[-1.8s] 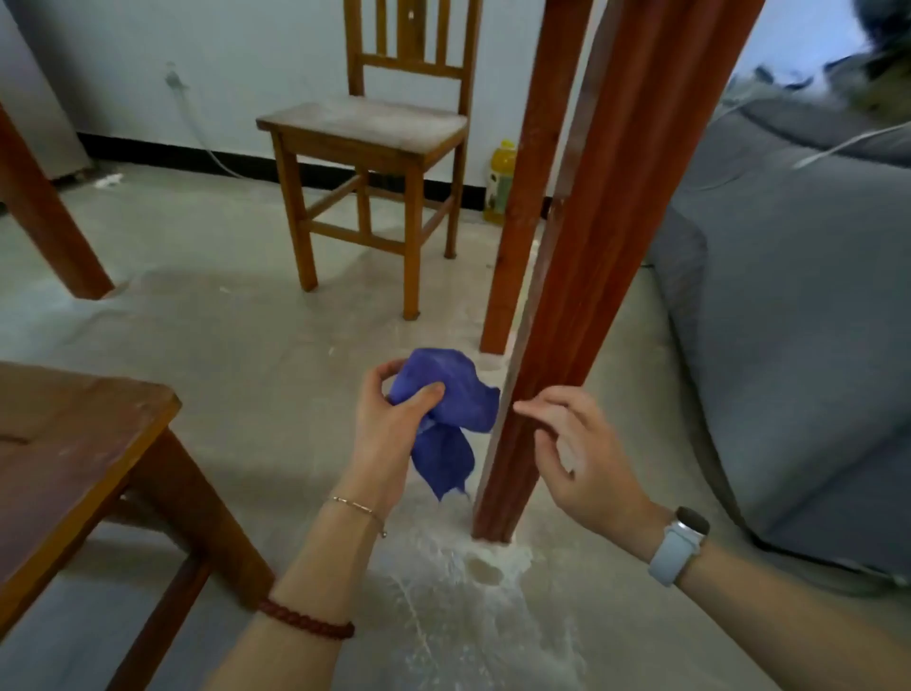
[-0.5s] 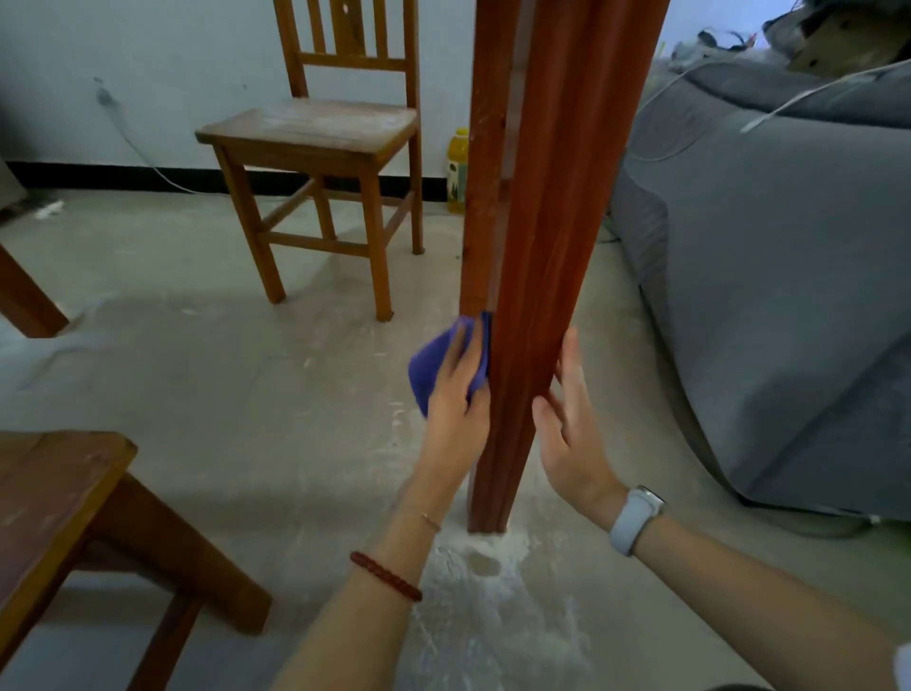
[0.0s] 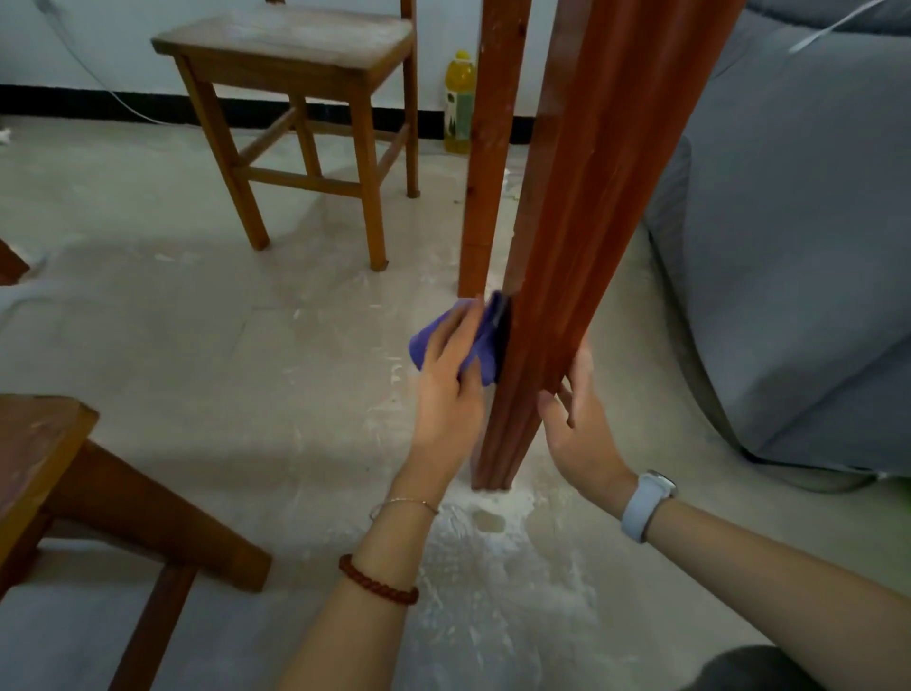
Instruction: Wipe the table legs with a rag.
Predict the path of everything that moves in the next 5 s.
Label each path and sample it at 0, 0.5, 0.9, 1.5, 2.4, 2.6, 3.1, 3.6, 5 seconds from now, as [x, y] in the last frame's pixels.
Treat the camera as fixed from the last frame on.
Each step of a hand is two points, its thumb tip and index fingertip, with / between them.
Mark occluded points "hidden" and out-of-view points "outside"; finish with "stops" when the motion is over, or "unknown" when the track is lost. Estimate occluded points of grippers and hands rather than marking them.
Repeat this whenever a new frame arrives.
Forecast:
blue rag: [470, 342] [454, 476] [463, 553] [526, 492] [639, 479] [652, 433] [635, 221] [645, 246] [572, 383]
left hand: [477, 349]/[477, 296] [436, 436]/[449, 402] [464, 491]/[479, 471] [519, 456]/[513, 449] [613, 445]/[612, 423] [609, 415]/[598, 397] [605, 180]/[599, 128] [588, 192]/[571, 150] [617, 296]/[539, 281]
right hand: [536, 384]/[567, 322] [535, 402]/[557, 345] [533, 412]/[546, 358] [535, 474]/[534, 455] [651, 480]/[610, 425] [646, 418]/[657, 378] [654, 224]/[628, 186] [625, 245]/[649, 236] [561, 356]/[537, 338]

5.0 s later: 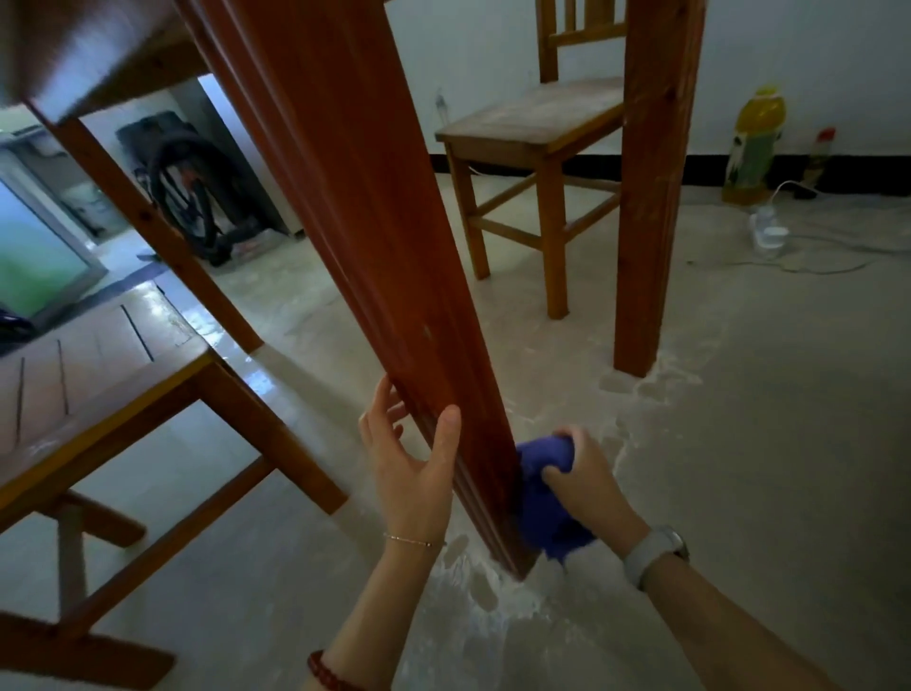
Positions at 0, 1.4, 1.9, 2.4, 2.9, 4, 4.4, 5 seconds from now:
blue rag: [545, 497] [544, 537] [460, 543] [468, 532] [488, 571] hidden hidden hidden
left hand: [455, 409]/[396, 368] [459, 445]/[414, 397] [422, 440]/[413, 404] [421, 464]/[410, 422] [426, 485]/[454, 497] unknown
right hand: [533, 461]/[543, 433] [535, 521]/[536, 492] [479, 579]/[456, 535] [487, 537]/[477, 509] [495, 541]/[510, 475] unknown

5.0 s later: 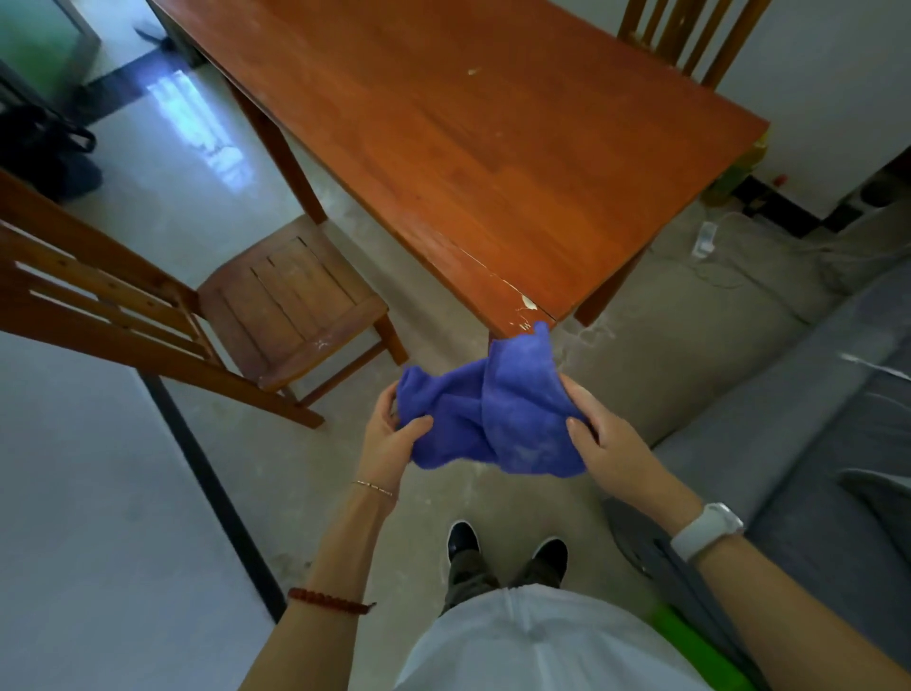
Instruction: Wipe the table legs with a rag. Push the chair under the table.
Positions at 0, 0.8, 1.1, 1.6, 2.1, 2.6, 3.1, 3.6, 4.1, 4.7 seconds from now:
blue rag: [494, 410] [463, 370] [413, 359] [473, 423] [446, 406] [451, 403] [440, 420] [502, 304] [536, 274] [524, 273]
left hand: [443, 413]/[420, 376] [430, 350]/[453, 322] [337, 294]/[363, 271] [414, 406]/[410, 392] [360, 403]/[361, 403] [419, 386]/[451, 397] [420, 379]/[436, 382] [478, 295]/[469, 283] [508, 263]/[493, 242] [267, 344]/[254, 330]
right hand: [558, 414]/[550, 367] [479, 396]/[470, 357] [455, 393]/[456, 385] [483, 388]/[475, 396] [528, 365]/[536, 382] [424, 464]/[418, 442] [463, 395]/[469, 374] [552, 297]/[548, 277] [573, 271]/[568, 257] [361, 302]/[349, 298]

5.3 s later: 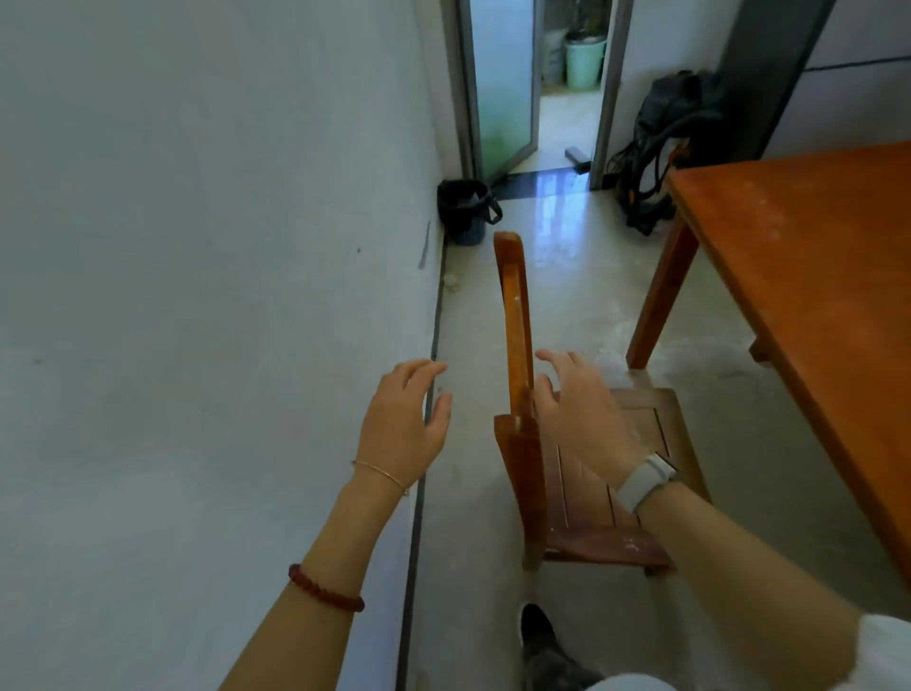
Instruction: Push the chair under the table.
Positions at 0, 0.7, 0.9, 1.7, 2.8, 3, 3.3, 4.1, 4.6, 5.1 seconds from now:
dark wooden chair: [555, 463] [555, 463] [577, 451] [589, 453] [678, 432] [691, 434] [694, 433] [738, 513] stops
left hand: [449, 391]/[442, 369] [529, 284]/[532, 288] [531, 301]/[530, 308] [537, 310]/[552, 307] [683, 275]/[687, 275] [701, 283]/[704, 282] [718, 279]/[719, 277] [583, 271]/[594, 267] [509, 220]/[509, 216] [575, 127]/[574, 128]
right hand: [532, 370]/[530, 349] [541, 298]/[547, 296] [542, 304]/[547, 310] [523, 349]/[553, 332] [671, 310]/[703, 311] [691, 317]/[726, 316] [706, 312]/[742, 312] [597, 296]/[609, 294] [553, 232]/[558, 233] [613, 138]/[614, 146]

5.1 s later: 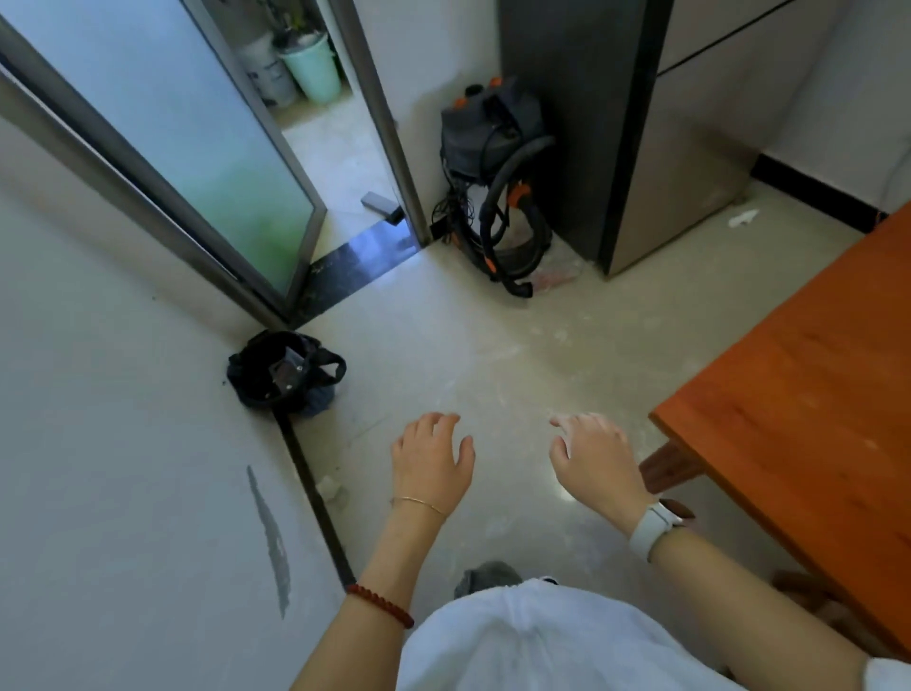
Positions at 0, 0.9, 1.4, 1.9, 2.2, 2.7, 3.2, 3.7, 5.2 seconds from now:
left hand: [466, 432]/[455, 411] [650, 155]/[650, 159] [860, 65]/[859, 71] outside outside outside outside outside outside
right hand: [558, 434]/[551, 419] [698, 190]/[705, 193] [903, 102]/[908, 110] outside outside outside outside outside outside

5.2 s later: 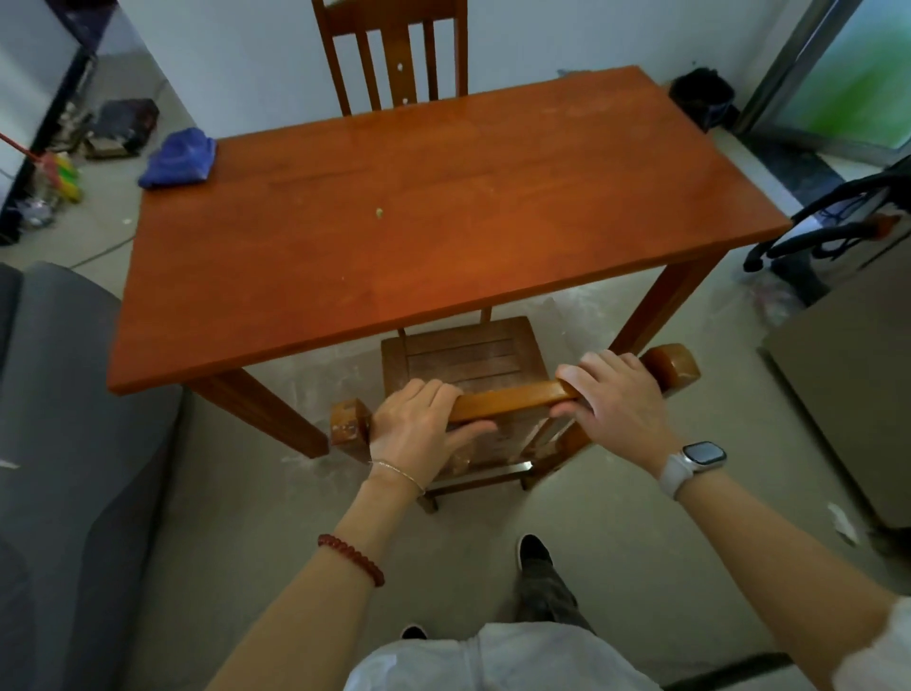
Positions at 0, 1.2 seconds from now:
wooden chair with pale, dusty seat: [491, 413] [473, 374]
left hand: [491, 414]/[452, 401] [491, 294]/[451, 301]
right hand: [546, 402]/[563, 373] [534, 288]/[541, 274]

